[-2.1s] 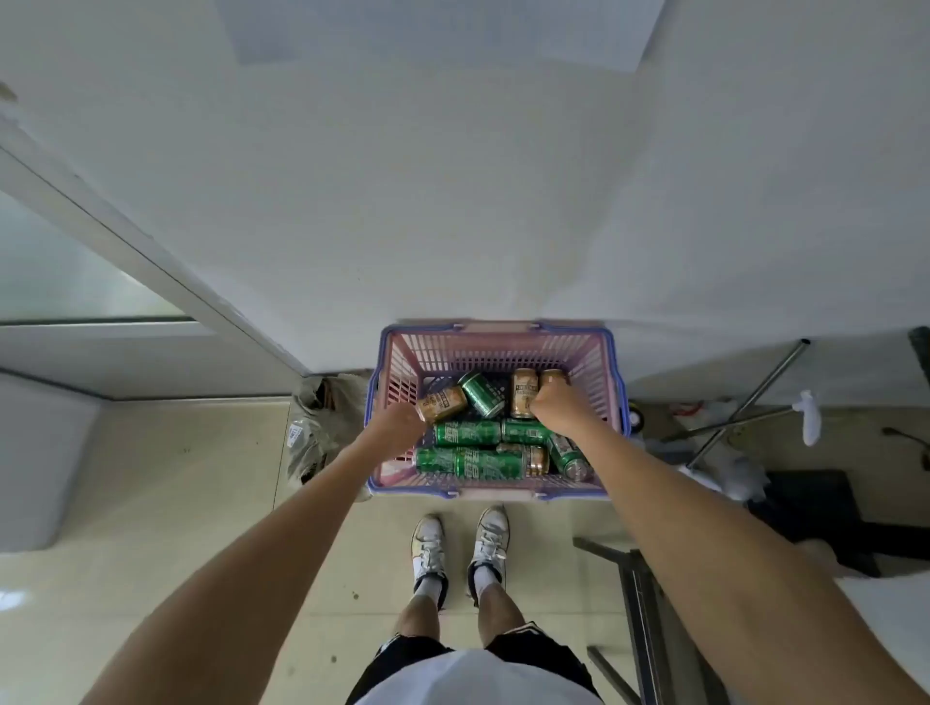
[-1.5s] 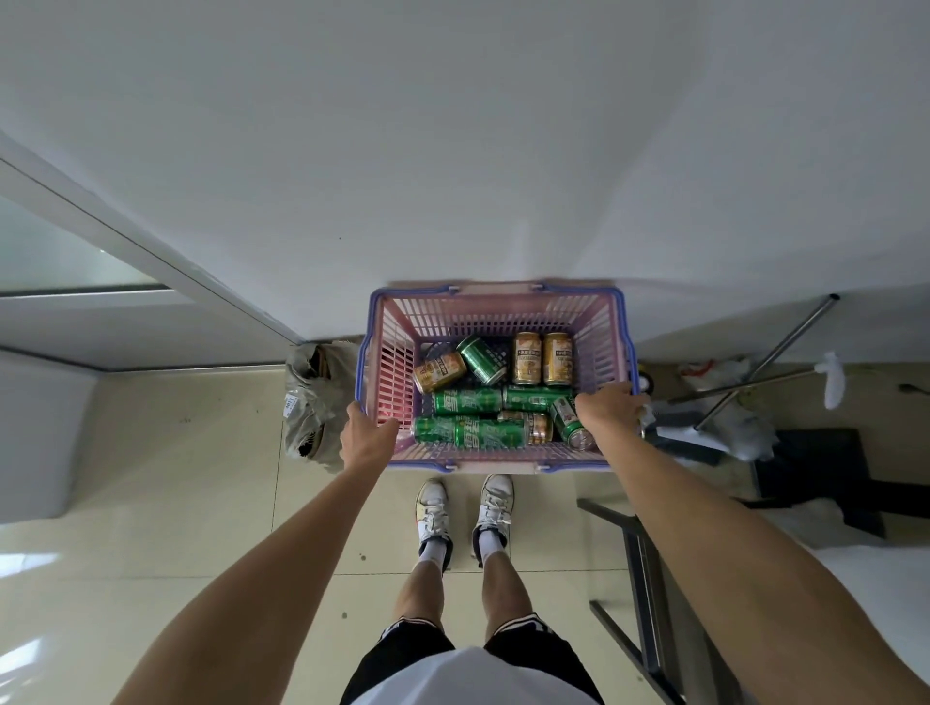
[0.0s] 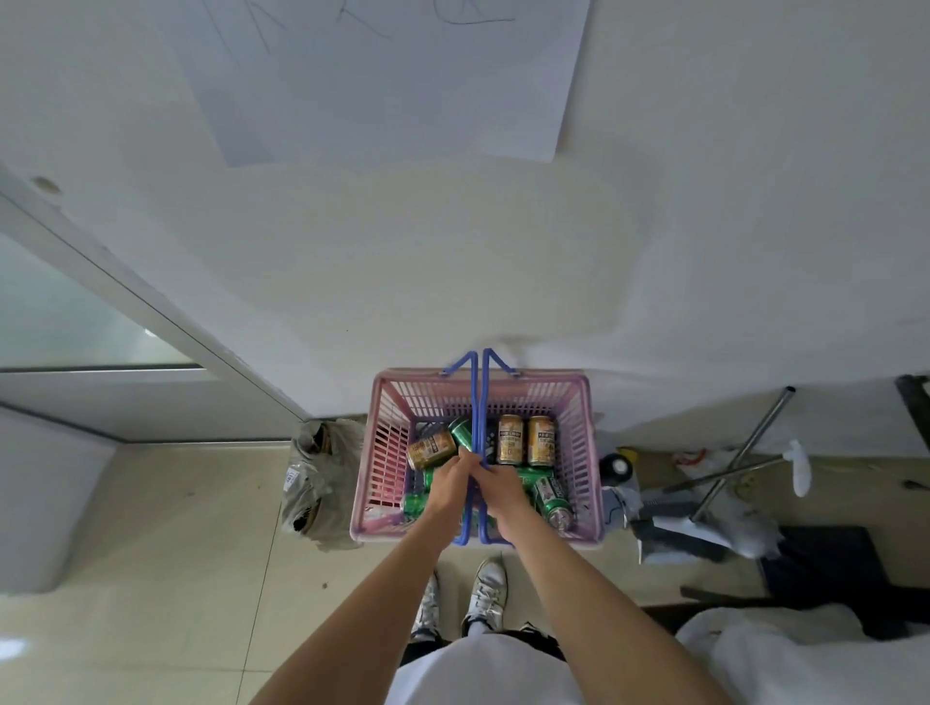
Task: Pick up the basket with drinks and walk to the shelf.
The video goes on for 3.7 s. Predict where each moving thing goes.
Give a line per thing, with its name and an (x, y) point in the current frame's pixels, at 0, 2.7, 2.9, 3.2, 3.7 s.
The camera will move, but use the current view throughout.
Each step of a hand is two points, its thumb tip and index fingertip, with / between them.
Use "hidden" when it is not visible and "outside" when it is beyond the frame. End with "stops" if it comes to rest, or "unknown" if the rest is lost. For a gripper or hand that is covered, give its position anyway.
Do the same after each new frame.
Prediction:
pink shopping basket with blue handles: (478, 455) outside outside outside hidden
tall green soda can: (417, 504) outside outside outside hidden
gold drink can: (432, 451) outside outside outside hidden
short green beer can: (552, 501) outside outside outside hidden
short green beer can: (464, 435) hidden hidden outside hidden
left hand: (479, 462)/(485, 471) outside outside unknown

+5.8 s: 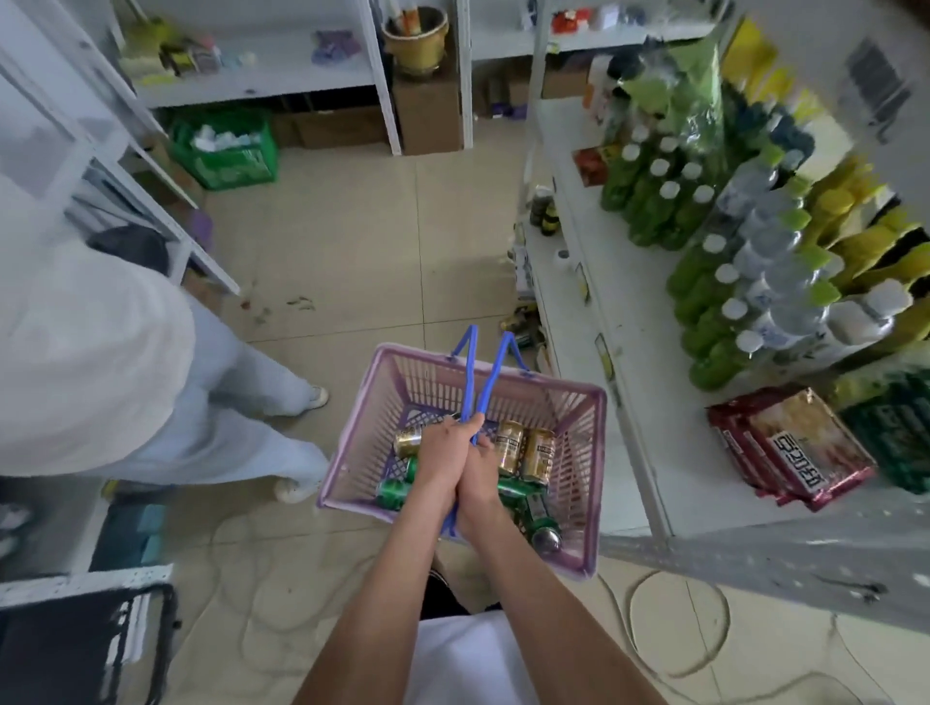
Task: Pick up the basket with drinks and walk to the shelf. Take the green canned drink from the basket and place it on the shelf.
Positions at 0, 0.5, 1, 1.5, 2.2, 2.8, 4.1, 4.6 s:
pink shopping basket with blue handles: (469, 458) (441, 365) (433, 342) (457, 385) (486, 411) (509, 421) (519, 432) (516, 427)
tall green soda can: hidden (405, 374) (407, 340) (437, 387) (473, 404) (498, 414) (509, 425) (510, 424)
tall green soda can: (516, 490) (480, 441) (451, 401) (442, 411) (480, 437) (506, 443) (515, 459) (515, 456)
tall green soda can: (395, 494) (364, 336) (361, 291) (401, 345) (463, 373) (493, 386) (498, 402) (505, 394)
tall green soda can: hidden hidden hidden (407, 378) (463, 398) (492, 411) (494, 426) (498, 403)
gold drink can: (410, 442) (415, 355) (430, 329) (468, 371) (487, 390) (509, 401) (522, 408) (521, 407)
short green beer can: (539, 525) (443, 382) (401, 349) (444, 386) (478, 415) (506, 431) (508, 452) hidden
short green beer can: hidden (447, 356) (455, 339) (474, 390) (497, 410) (520, 420) (531, 433) (529, 432)
left hand: (479, 412)/(476, 436) (481, 365)/(467, 386) (465, 349)/(457, 364) (466, 358)/(454, 359) (475, 384)/(466, 386) (492, 387)/(483, 388) (483, 386)/(488, 372) (488, 421)/(497, 422)

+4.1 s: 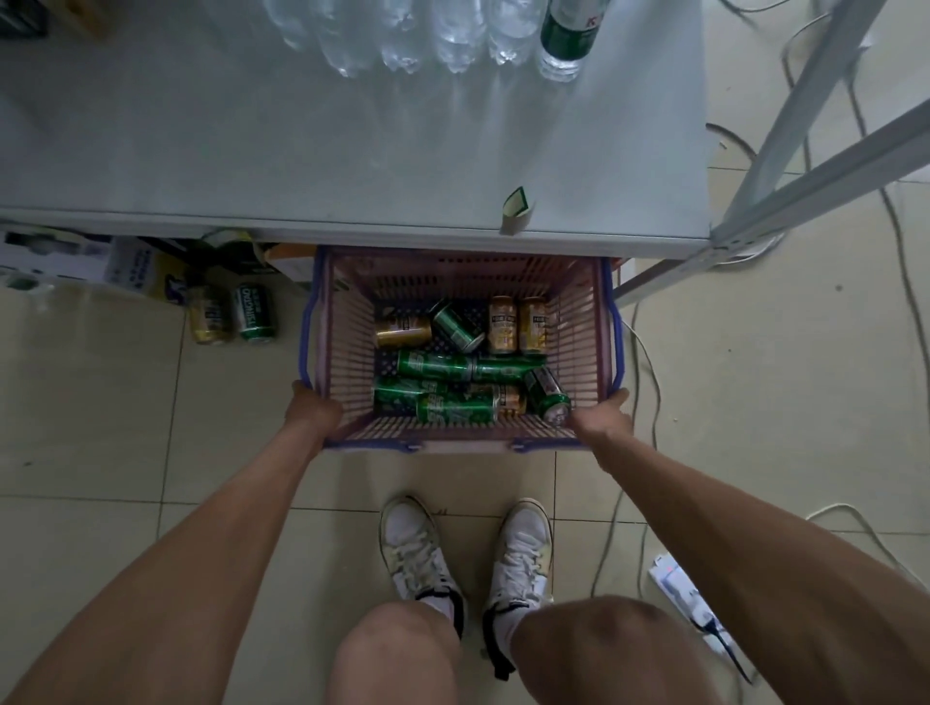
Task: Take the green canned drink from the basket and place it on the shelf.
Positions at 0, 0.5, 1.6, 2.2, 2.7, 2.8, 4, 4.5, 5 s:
tall green soda can: (434, 366) (434, 366) (436, 367) (428, 317) (378, 301) (374, 283) (364, 115) (330, 96) (348, 65)
tall green soda can: (507, 371) (499, 368) (493, 368) (487, 333) (504, 302) (511, 262) (464, 135) (429, 112) (408, 72)
tall green soda can: (404, 394) (400, 368) stops
tall green soda can: (456, 410) (422, 395) stops
short green beer can: (548, 395) hidden (525, 379) stops
left hand: (340, 408)/(308, 389) (421, 410)/(424, 390) (434, 372)/(447, 351) (434, 347)/(434, 294) (381, 309)/(399, 262) (370, 293)/(384, 244) (353, 141)/(375, 131) (375, 161)/(333, 101) (375, 131)/(343, 90)
right hand: (564, 409)/(618, 393) (516, 396)/(524, 360) (496, 363)/(490, 350) (488, 360)/(477, 311) (515, 303)/(514, 249) (523, 265)/(537, 228) (469, 147)/(442, 149) (403, 167)/(425, 118) (400, 141)/(426, 94)

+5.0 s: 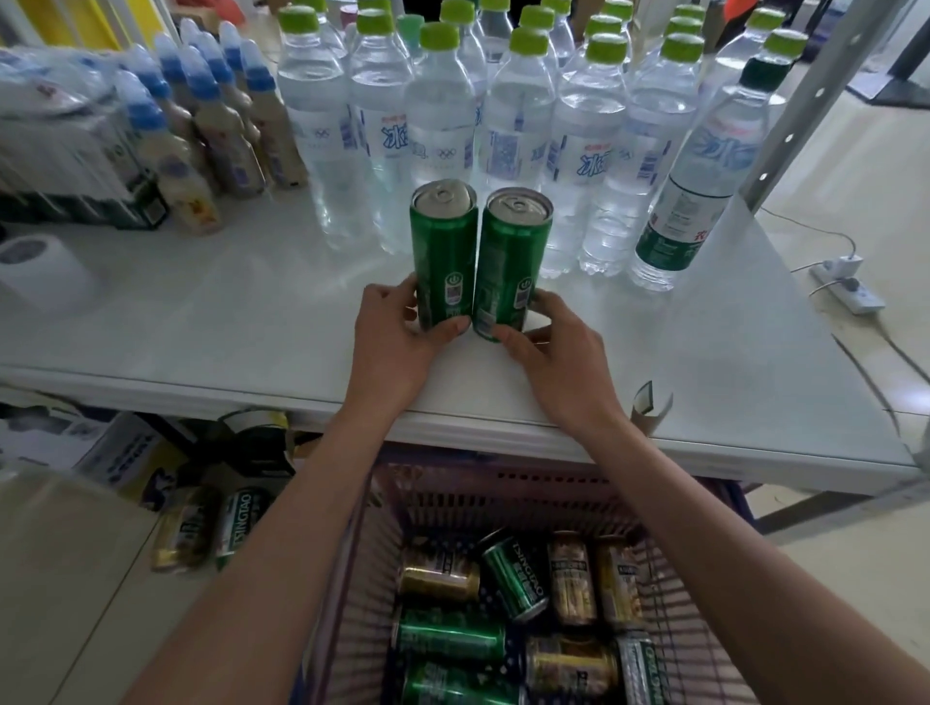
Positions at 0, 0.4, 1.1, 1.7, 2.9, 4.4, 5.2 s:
tall green soda can: (510, 263) (504, 245) (504, 237) stops
tall green soda can: (450, 635) (450, 635) (450, 635) (450, 635) (466, 631) (533, 301) (574, 279)
tall green soda can: (462, 688) (462, 688) (462, 688) (462, 688) outside (631, 303) (652, 285)
left hand: (466, 315)/(434, 278) (455, 303)/(435, 279) (481, 385)/(481, 379) (433, 636)/(441, 602) (477, 669)/(476, 584) (560, 345)/(503, 283) (587, 326)/(533, 288)
right hand: (495, 325)/(524, 285) (502, 332)/(516, 279) (522, 362)/(509, 345) (549, 656)/(561, 664) outside (611, 367)/(643, 326) (605, 345)/(649, 315)

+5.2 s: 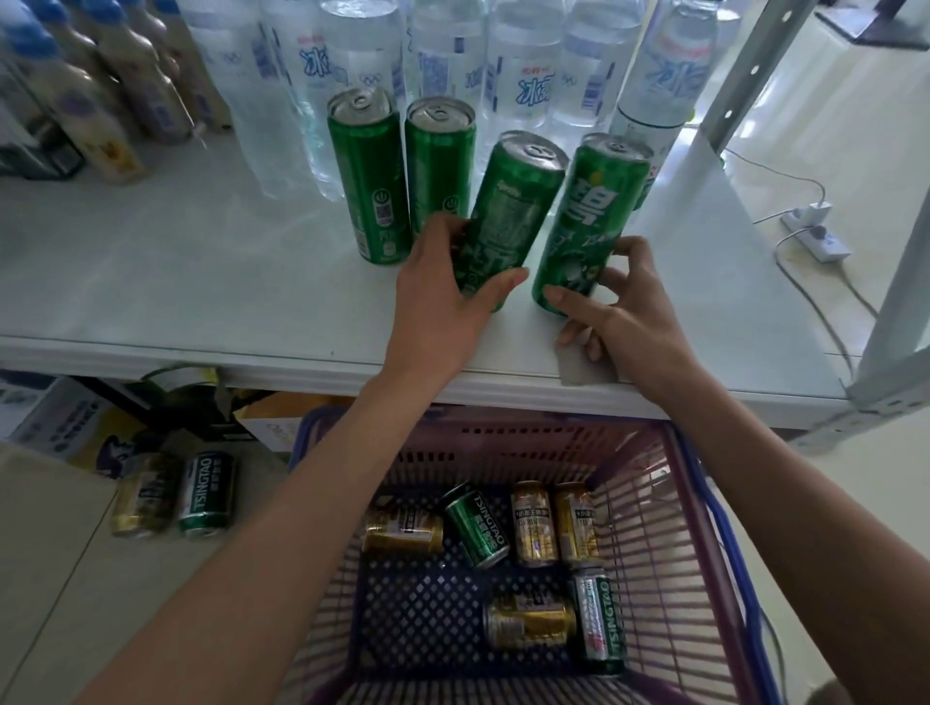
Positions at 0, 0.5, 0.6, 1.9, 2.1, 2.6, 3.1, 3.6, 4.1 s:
tall green soda can: (509, 218) (489, 231) (475, 222) (481, 213) (478, 215) (506, 234) (504, 192) stops
tall green soda can: (591, 224) (622, 209) (635, 211) (605, 216) (600, 220) (575, 231) (558, 216) (563, 203) (562, 183)
left hand: (525, 269)/(471, 232) (509, 299)/(467, 242) (505, 290)/(463, 237) (501, 201)/(442, 157) (503, 202)/(442, 138) (528, 281)/(459, 260) (503, 290)/(500, 259) (483, 292)/(491, 250) (451, 291)/(461, 252)
right hand: (548, 290)/(594, 258) (643, 195)/(681, 174) (654, 191)/(701, 155) (580, 243)/(603, 226) (573, 249)/(603, 226) (543, 299)/(581, 242) (541, 280)/(579, 274) (551, 267)/(579, 275) (558, 270)/(560, 260)

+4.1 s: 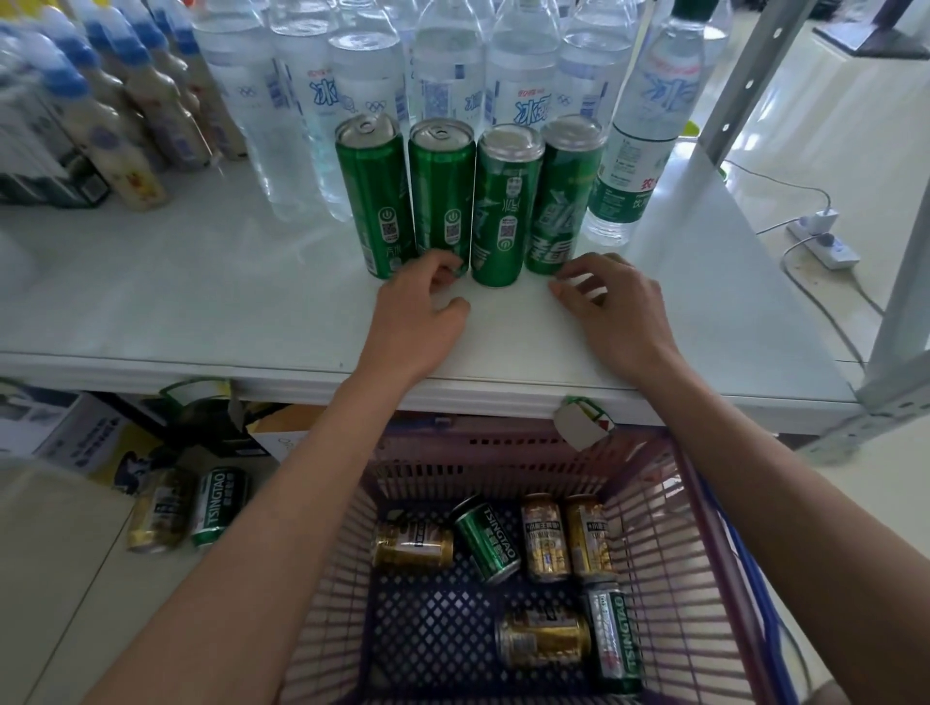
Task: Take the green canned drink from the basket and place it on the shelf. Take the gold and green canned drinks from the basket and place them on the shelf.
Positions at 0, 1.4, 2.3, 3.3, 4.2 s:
gold drink can: (414, 545) (414, 545) (414, 545) (420, 549) (425, 574)
short green beer can: (615, 638) (615, 638) (615, 638) (615, 638) (603, 655)
short green beer can: (487, 539) (487, 539) (487, 539) (487, 539) (472, 558)
left hand: (456, 302)/(465, 265) (481, 328)/(500, 273) (468, 352)/(506, 358) (403, 576)/(420, 539) (416, 609)/(455, 549)
right hand: (560, 279)/(562, 270) (547, 284)/(582, 248) (560, 294)/(583, 243) (545, 532)/(541, 542) (612, 629)/(574, 610)

